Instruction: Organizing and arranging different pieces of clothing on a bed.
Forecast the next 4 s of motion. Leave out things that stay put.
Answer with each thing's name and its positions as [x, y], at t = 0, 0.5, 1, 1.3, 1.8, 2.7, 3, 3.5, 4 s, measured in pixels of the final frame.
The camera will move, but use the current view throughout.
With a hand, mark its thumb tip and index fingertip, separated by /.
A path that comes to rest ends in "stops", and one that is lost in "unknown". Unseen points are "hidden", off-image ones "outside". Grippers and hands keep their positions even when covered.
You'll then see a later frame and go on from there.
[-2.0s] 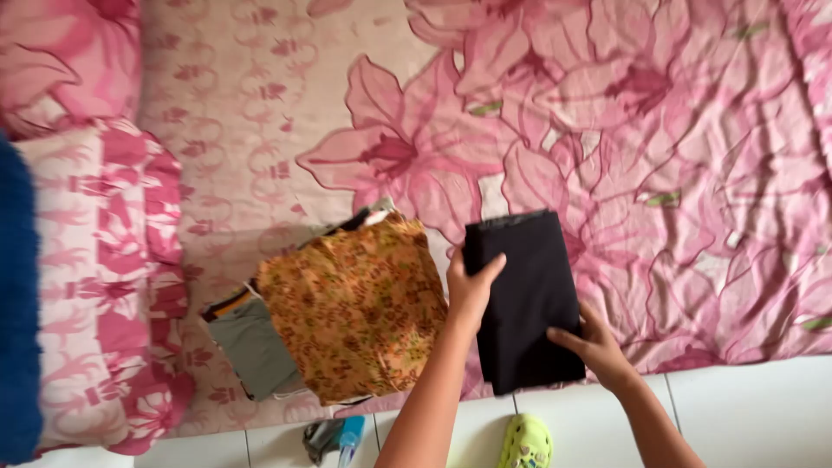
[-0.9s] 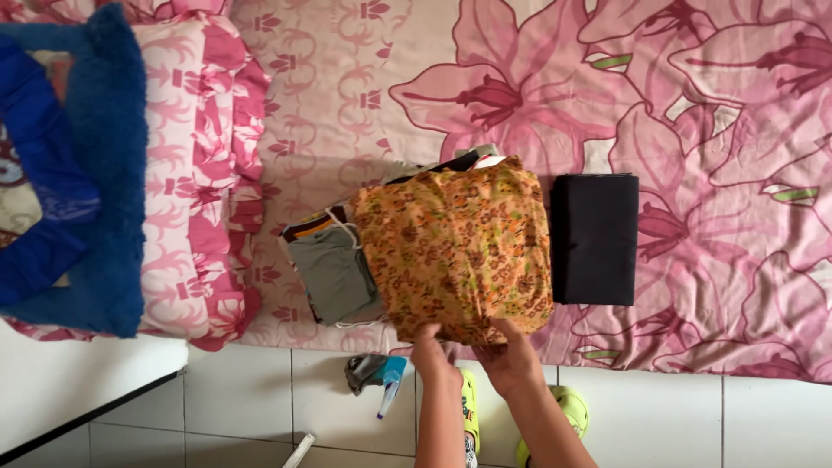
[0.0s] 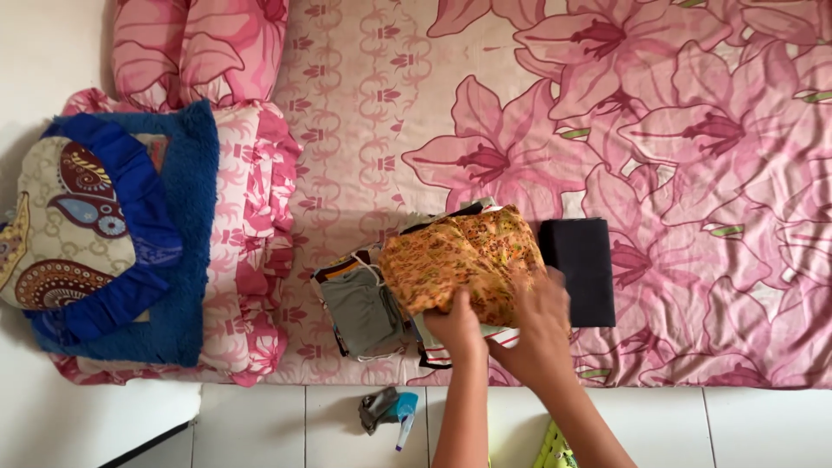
orange floral garment: [463, 266] [534, 263] [653, 327] [711, 327] [719, 265] [686, 280] stops
light green V-neck T-shirt: [435, 331] [435, 331] [435, 331] [435, 331] [435, 331] [435, 331] [435, 331] [450, 302] [504, 292]
left hand: [463, 290]/[445, 287] [537, 263]/[530, 241] [565, 337]/[569, 341] [661, 334]/[651, 322] [679, 270]/[656, 248] [640, 301]/[610, 272] [534, 319]/[519, 300] [433, 336]/[436, 341] [499, 318]/[478, 308]
right hand: [489, 337]/[537, 262] [571, 288]/[557, 259] [707, 344]/[689, 309] [756, 357]/[734, 326] [744, 325]/[732, 305] [645, 328]/[697, 333] [553, 313]/[553, 303] [499, 336]/[491, 339] [531, 326]/[521, 269]

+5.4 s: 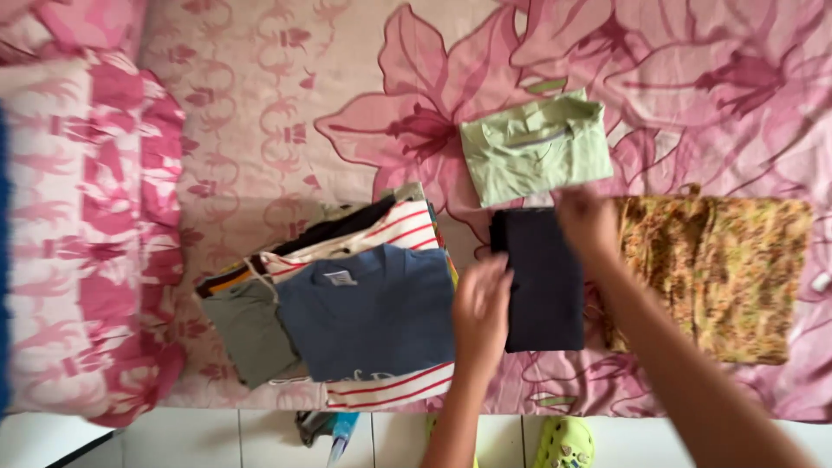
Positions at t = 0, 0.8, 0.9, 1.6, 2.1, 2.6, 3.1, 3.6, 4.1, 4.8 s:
blue T-shirt with white lettering: [370, 312] [370, 312] [370, 312] [370, 312] [370, 312] [397, 308] [415, 307] [549, 192] [516, 154] [525, 162]
left hand: [504, 280]/[498, 265] [465, 131]/[465, 133] [457, 118]/[458, 118] [496, 117]/[474, 104] [439, 282]/[433, 272] [370, 354]/[379, 358] [414, 350]/[399, 334] [501, 233]/[480, 211] [463, 207]/[449, 200] [463, 209]/[450, 201]
right hand: [565, 199]/[563, 198] [577, 108]/[578, 100] [582, 97]/[581, 99] [544, 134]/[564, 104] [467, 266]/[471, 255] [431, 375]/[433, 360] [488, 317]/[477, 314] [637, 189]/[636, 177] [588, 162]/[585, 163] [598, 170]/[602, 166]

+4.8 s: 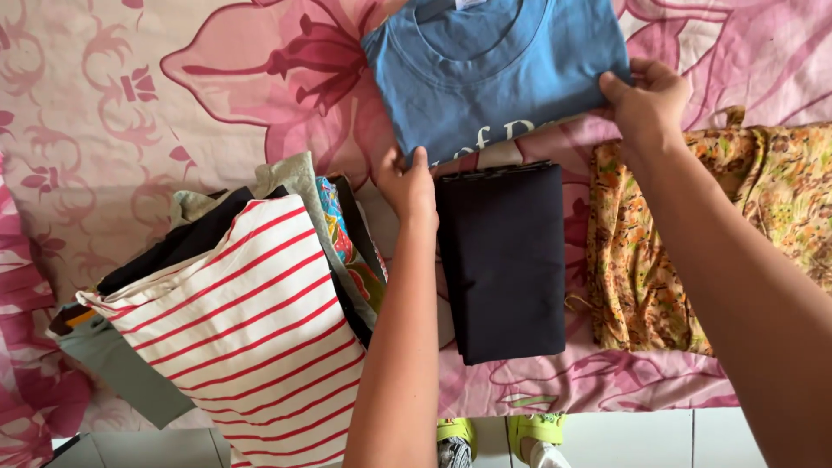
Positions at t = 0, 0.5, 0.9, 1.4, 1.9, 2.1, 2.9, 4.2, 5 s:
blue T-shirt with white lettering: [498, 72] [520, 62] stops
red and white striped shirt: [247, 338] [247, 338] [247, 338] [262, 364] outside outside outside outside outside
black jeans with brown patch: [182, 243] [182, 243] [182, 243] [182, 243] [182, 243] [182, 243] [182, 243] [182, 243] [255, 406]
left hand: [419, 151]/[403, 140] [422, 313]/[404, 295] [356, 411]/[343, 406] [302, 443]/[297, 401] outside outside [632, 305]/[603, 279] [362, 434]/[341, 417] outside
right hand: [606, 72]/[612, 64] [486, 249]/[488, 239] [394, 384]/[385, 374] [424, 403]/[422, 392] outside/[490, 460] outside [753, 329]/[752, 320] [424, 360]/[426, 326] outside/[265, 411]

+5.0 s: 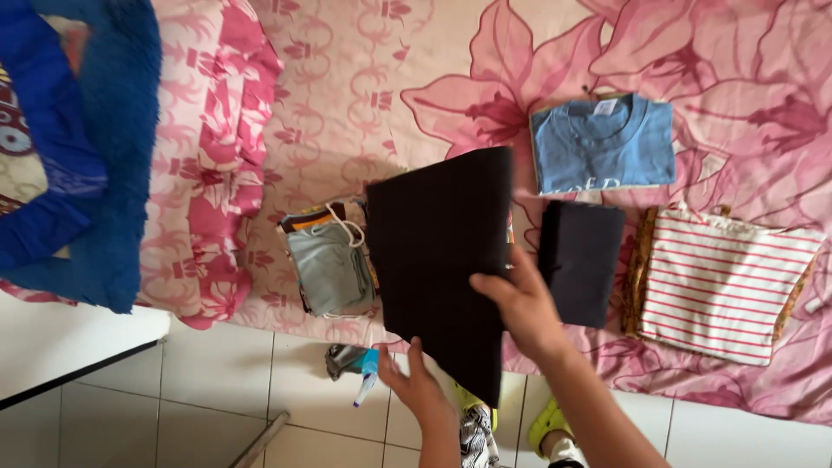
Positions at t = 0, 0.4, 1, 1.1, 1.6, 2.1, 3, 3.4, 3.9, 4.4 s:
black jeans with brown patch: [442, 266] [511, 179] [482, 90] [473, 77] [462, 80] stops
folded maroon garment: [467, 240] [467, 240] [467, 240] [467, 240] [467, 240] [451, 252] [705, 286] [786, 179] [746, 154] [746, 154]
left hand: [415, 343]/[389, 338] [413, 258]/[434, 256] [425, 128]/[401, 121] [421, 124]/[413, 129] [461, 277]/[434, 259] [459, 288]/[440, 264] [666, 279]/[665, 247] [735, 225]/[732, 195] [699, 220]/[691, 196] [480, 277]/[476, 259]
right hand: [476, 279]/[480, 250] [560, 171]/[557, 143] [552, 60]/[549, 20] [548, 50]/[554, 12] [513, 245]/[512, 229] [480, 288]/[487, 271] [718, 301]/[713, 287] outside [781, 219]/[796, 199] [516, 271]/[510, 259]

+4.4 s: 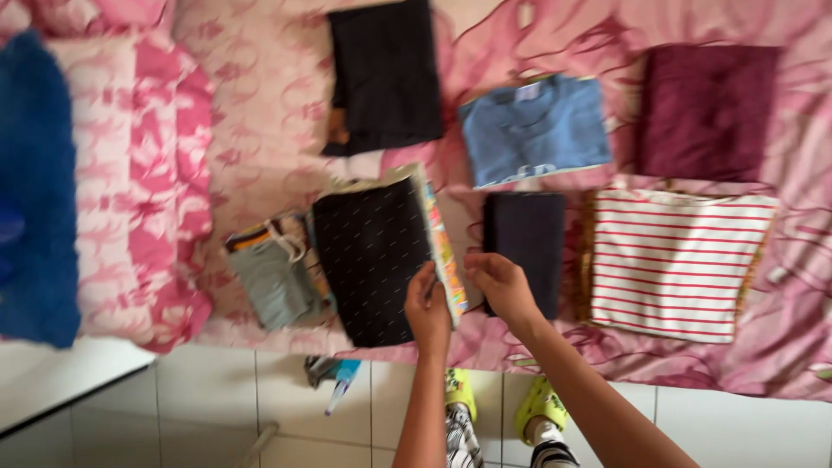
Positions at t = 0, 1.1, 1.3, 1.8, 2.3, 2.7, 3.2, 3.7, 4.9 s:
black garment with white dots: [374, 263] [425, 284] [515, 311] [711, 329] [668, 242] [668, 242] [679, 240] stops
pale sage embroidered shirt: [410, 179] [410, 179] [410, 179] [410, 179] [410, 179] [410, 179] [410, 179] [410, 179] [437, 227]
left hand: [438, 282]/[432, 264] [385, 307]/[408, 304] [449, 316]/[475, 318] [561, 311]/[588, 313] [606, 289]/[557, 266] [601, 301]/[570, 278] [604, 295]/[587, 299] [440, 302]/[428, 291] [433, 285]/[424, 270]
right hand: [473, 272]/[468, 260] [454, 295]/[449, 264] [554, 323]/[544, 307] [749, 355]/[728, 325] [692, 296]/[700, 283] [691, 300]/[720, 282] [671, 307]/[699, 289] [471, 296]/[471, 285] [458, 254]/[459, 235]

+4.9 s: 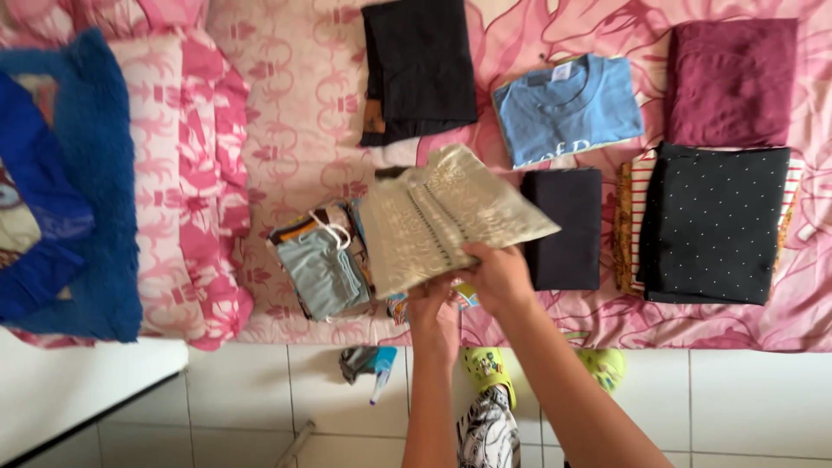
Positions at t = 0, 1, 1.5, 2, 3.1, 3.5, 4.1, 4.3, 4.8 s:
pale sage embroidered shirt: [445, 221] outside outside stops
colorful floral batik cloth: [403, 306] [403, 306] [403, 306] [403, 306] [403, 230] [412, 215] [670, 300] [740, 291] outside
left hand: [445, 278]/[435, 264] [792, 206]/[831, 190] [744, 274]/[729, 267] [620, 288]/[618, 267] [389, 282]/[384, 285] [393, 247]/[420, 246] [522, 227]/[563, 217] [565, 221]/[604, 218] [591, 211]/[622, 215]
right hand: [468, 245]/[468, 227] outside outside [728, 301]/[713, 281] [417, 319]/[426, 284] [467, 273]/[457, 241] [712, 349]/[713, 312] outside/[751, 278] outside

